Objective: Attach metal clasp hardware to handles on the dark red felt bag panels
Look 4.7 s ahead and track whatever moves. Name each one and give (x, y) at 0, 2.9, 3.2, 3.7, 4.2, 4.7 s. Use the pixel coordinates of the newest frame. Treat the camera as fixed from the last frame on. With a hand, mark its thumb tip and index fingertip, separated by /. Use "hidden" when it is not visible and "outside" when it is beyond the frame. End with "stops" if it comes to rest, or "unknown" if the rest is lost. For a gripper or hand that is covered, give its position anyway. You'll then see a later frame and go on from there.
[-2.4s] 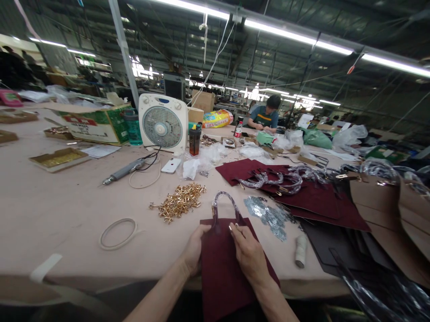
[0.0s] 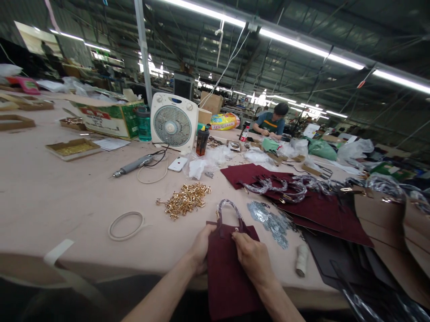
dark red felt bag panel with handle: (234, 269) (226, 262) (234, 262) (239, 255) (239, 256) (229, 275)
gold twist-lock clasp: (236, 230) (215, 240) stops
small gold metal stud: hidden hidden hidden hidden (205, 198) (224, 217)
left hand: (221, 228)/(231, 231) (207, 226)/(209, 224) (211, 226)/(212, 222) (208, 228)/(212, 226) (209, 229)/(215, 224) (205, 221)/(209, 218)
right hand: (238, 237)/(233, 237) (239, 249)/(239, 240) (211, 212)/(209, 203) (199, 207)/(200, 201) (205, 200)/(206, 200) (226, 222)/(222, 209)

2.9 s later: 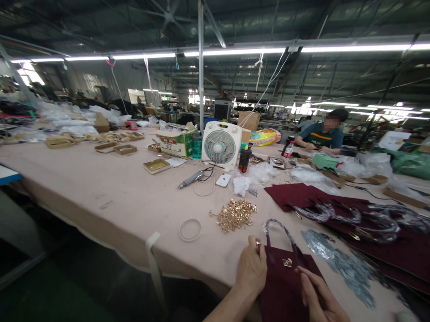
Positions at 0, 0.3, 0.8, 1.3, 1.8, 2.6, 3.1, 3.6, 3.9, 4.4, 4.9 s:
dark red felt bag panel with handle: (286, 291) (296, 293) (302, 287) (302, 289) (291, 306) (289, 281) (288, 279) (289, 280) (292, 285) (288, 283) (290, 276)
small gold metal stud: hidden hidden hidden (256, 216) (282, 239) (268, 244) (267, 245) (265, 245) (261, 245) hidden hidden
left hand: (262, 245)/(262, 243) (266, 245)/(266, 242) (262, 247)/(266, 246) (264, 249)/(268, 245) (260, 239)/(261, 237) (255, 235)/(257, 237) (256, 236)/(258, 238) (256, 237)/(259, 239) (256, 239)/(259, 243) (257, 248)/(265, 247) (253, 249)/(259, 248)
right hand: (301, 280)/(299, 270) (267, 231)/(262, 222) (249, 223)/(249, 218) (257, 218)/(257, 218) (284, 245)/(279, 231) (271, 251)/(267, 244) (269, 250)/(267, 247) (267, 249)/(264, 246) (264, 250)/(260, 246) (262, 223)/(258, 222) (248, 225)/(248, 227)

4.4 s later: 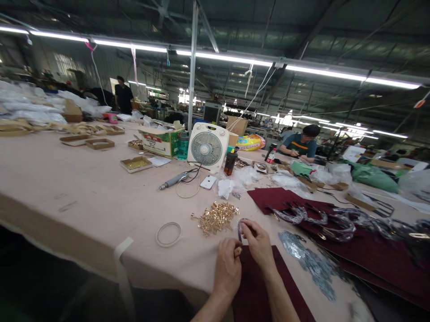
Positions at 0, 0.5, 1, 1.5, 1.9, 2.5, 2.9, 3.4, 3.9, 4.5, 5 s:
dark red felt bag panel with handle: (263, 286) (265, 279) (263, 299) (247, 291) (248, 293) (248, 294) (249, 295) (252, 295) (251, 293) (251, 297) (251, 297)
gold twist-lock clasp: hidden hidden (267, 260) (255, 258) (253, 256) (249, 253) (246, 251) (243, 250) (243, 250) hidden hidden
small gold metal stud: hidden hidden (271, 232) (285, 268) (273, 275) (271, 272) (274, 268) (273, 269) (272, 263) (272, 259) (270, 259)
left hand: (236, 252)/(244, 251) (232, 254)/(238, 252) (234, 250)/(240, 242) (225, 241)/(230, 236) (227, 237)/(224, 225) (261, 256)/(264, 259) (264, 259)/(271, 261) (296, 251)/(288, 257) (279, 239)/(280, 245) (266, 279)/(253, 251) (272, 271)/(253, 251)
right hand: (242, 227)/(239, 225) (229, 229)/(229, 230) (275, 227)/(273, 224) (286, 272)/(287, 272) (275, 274)/(277, 280) (276, 277)/(270, 272) (279, 272)/(272, 267) (278, 275)/(271, 268) (276, 267)/(271, 263) (273, 262)/(270, 258) (271, 265)/(269, 259)

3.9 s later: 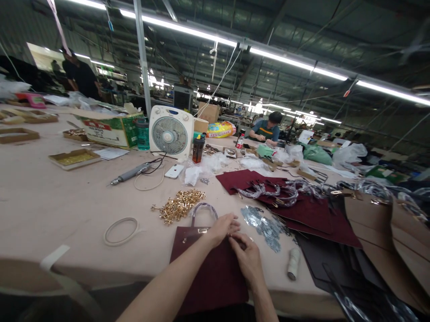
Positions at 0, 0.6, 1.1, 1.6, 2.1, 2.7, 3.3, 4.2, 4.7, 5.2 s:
dark red felt bag panel with handle: (210, 267) (210, 270) (210, 270) (210, 270) (209, 271) (208, 271) (207, 273) (204, 276) (205, 276) (204, 272)
left hand: (236, 215)/(240, 219) (224, 251)/(214, 230) (230, 243)/(215, 229) (227, 244)/(215, 230) (221, 240)/(216, 232) (226, 238)/(216, 231) (224, 241)/(217, 233) (224, 248)/(218, 237) (224, 242)/(219, 236) (222, 236)/(218, 233)
right hand: (232, 239)/(229, 236) (230, 236)/(230, 233) (228, 238)/(229, 233) (228, 239)/(227, 234) (226, 242)/(227, 235) (231, 241)/(236, 228) (227, 242)/(228, 232) (223, 251)/(223, 240) (225, 247)/(231, 232) (230, 240)/(230, 237)

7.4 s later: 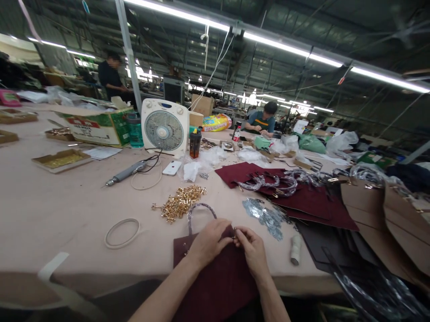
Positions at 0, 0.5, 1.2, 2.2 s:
left hand: (229, 240)/(233, 226) (231, 240)/(233, 236) (215, 224)/(214, 222) (219, 221)/(215, 230)
right hand: (238, 231)/(234, 231) (237, 234)/(233, 234) (233, 236)/(233, 234) (229, 237)/(228, 235)

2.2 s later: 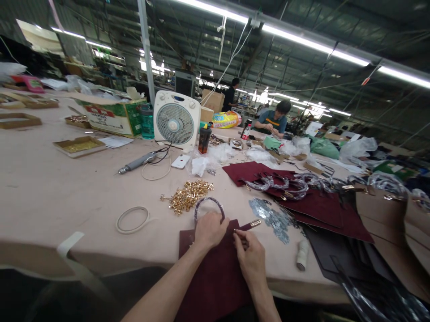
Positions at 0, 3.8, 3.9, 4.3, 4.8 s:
dark red felt bag panel with handle: (215, 266) (233, 255) (231, 254) (225, 262) (220, 258)
small gold metal stud: (190, 245) hidden (198, 221) hidden hidden
small gold metal stud: hidden (242, 211) (248, 222) (245, 238) hidden
left hand: (226, 218)/(222, 226) (244, 196)/(238, 204) (247, 201)/(237, 212) (246, 216)/(237, 226) (217, 222)/(224, 215)
right hand: (236, 234)/(234, 232) (250, 231)/(242, 222) unknown

